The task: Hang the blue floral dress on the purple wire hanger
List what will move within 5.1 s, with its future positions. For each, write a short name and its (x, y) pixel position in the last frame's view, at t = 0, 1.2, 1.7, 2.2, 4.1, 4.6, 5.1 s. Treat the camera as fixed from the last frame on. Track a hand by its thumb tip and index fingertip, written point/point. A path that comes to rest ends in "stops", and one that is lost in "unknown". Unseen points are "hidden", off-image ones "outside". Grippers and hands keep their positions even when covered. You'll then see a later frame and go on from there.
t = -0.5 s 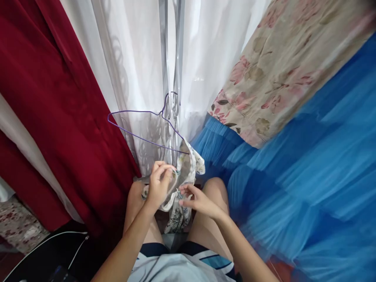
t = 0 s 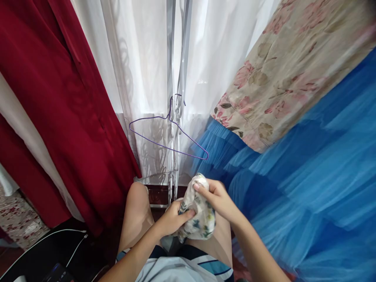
blue floral dress: (197, 213) (169, 171) (176, 177) (177, 167) (174, 186) (176, 182) (175, 178)
purple wire hanger: (169, 135) (165, 124) (170, 127) (166, 114) (181, 133) stops
left hand: (193, 207)/(195, 202) (129, 133)/(132, 131) (155, 130)/(154, 132) (149, 126)/(147, 131) (161, 207)/(162, 196) (174, 213)/(176, 202) unknown
right hand: (196, 188)/(198, 195) (188, 134)/(188, 137) unknown

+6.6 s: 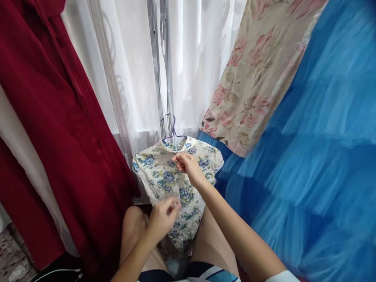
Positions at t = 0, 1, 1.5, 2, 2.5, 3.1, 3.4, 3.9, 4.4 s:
blue floral dress: (176, 186) (188, 186) (197, 186) (215, 234) (184, 224) (172, 189) (172, 192) (162, 191) (180, 180)
purple wire hanger: (175, 137) (175, 137) (175, 137) (175, 137) (175, 137) (179, 140) (179, 144) (179, 147) (178, 139)
left hand: (177, 204)/(179, 205) (156, 179)/(155, 184) (187, 181)/(189, 185) (201, 227)/(202, 214) (144, 195)/(143, 197) (143, 157)/(142, 162) (144, 161)/(142, 166) (156, 146)/(153, 151) (154, 146)/(151, 152)
right hand: (178, 155)/(173, 159) (200, 178)/(199, 185) (201, 201)/(199, 195) (209, 203)/(204, 204) (208, 209)/(205, 210) (197, 169)/(194, 168) (188, 161)/(187, 163) (179, 169)/(182, 172) (209, 147)/(207, 148)

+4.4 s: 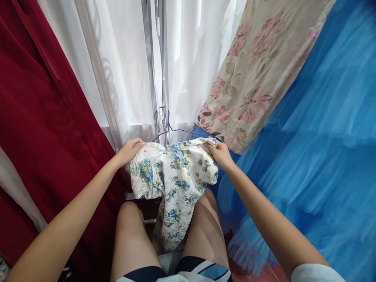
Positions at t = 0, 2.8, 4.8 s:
blue floral dress: (174, 180) (171, 187) (154, 189)
purple wire hanger: (173, 136) (160, 146) (160, 146)
left hand: (146, 144)/(143, 150) (125, 158)/(126, 157) (143, 209)/(144, 198)
right hand: (206, 145)/(204, 145) (212, 148)/(202, 152) (173, 216)/(170, 208)

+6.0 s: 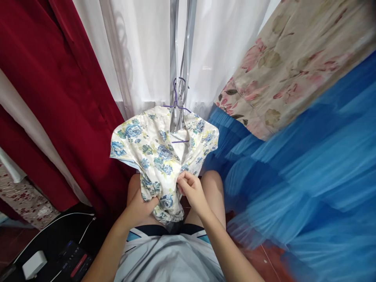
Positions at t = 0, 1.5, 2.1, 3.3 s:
blue floral dress: (164, 161) (170, 162) (179, 157) (184, 162)
purple wire hanger: (178, 120) (178, 120) (178, 120) (168, 116)
left hand: (161, 197)/(159, 175) (167, 129)/(169, 123) (130, 142)/(129, 144) (170, 159)/(172, 152)
right hand: (176, 176)/(180, 184) (173, 122)/(178, 129) (180, 158)/(183, 162) (196, 108)/(198, 115)

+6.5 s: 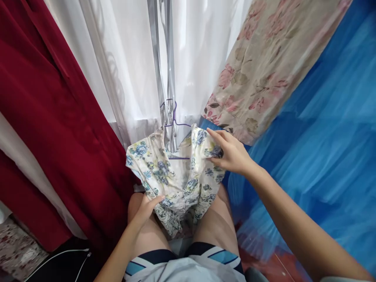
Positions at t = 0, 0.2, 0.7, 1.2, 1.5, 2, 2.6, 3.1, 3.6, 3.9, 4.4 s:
blue floral dress: (175, 182) (177, 180) (176, 177) (175, 177) (179, 175) (181, 170) (182, 176) (183, 166) (196, 179) (205, 177) (217, 218)
left hand: (162, 195)/(160, 187) (162, 207)/(159, 195) (176, 210)/(170, 193) (178, 210)/(175, 196) (168, 204)/(151, 191) (188, 206)/(190, 209) (170, 156)/(171, 143) (141, 130)/(140, 130) (165, 168)/(162, 171) (197, 177)/(198, 179) unknown
right hand: (211, 156)/(208, 131) (210, 172)/(208, 163) (188, 196)/(189, 205) (188, 195)/(191, 202) (186, 204)/(191, 208) (191, 179)/(190, 183) (182, 144)/(186, 151) (184, 155)/(187, 161) (209, 176)/(211, 183) (200, 208)/(191, 196) (226, 191)/(211, 207)

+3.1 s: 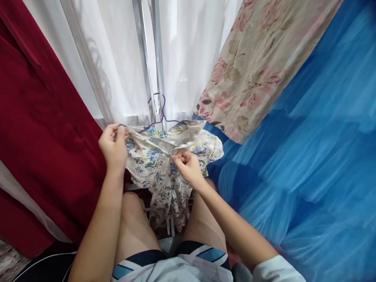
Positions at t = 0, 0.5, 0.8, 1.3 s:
blue floral dress: (170, 168) (186, 181) (194, 180) (203, 226)
left hand: (123, 129)/(124, 130) (153, 169)/(151, 173) (185, 181)/(187, 182) unknown
right hand: (172, 157)/(175, 163) (199, 178)/(201, 185) (187, 213)/(179, 200) (214, 196)/(198, 214)

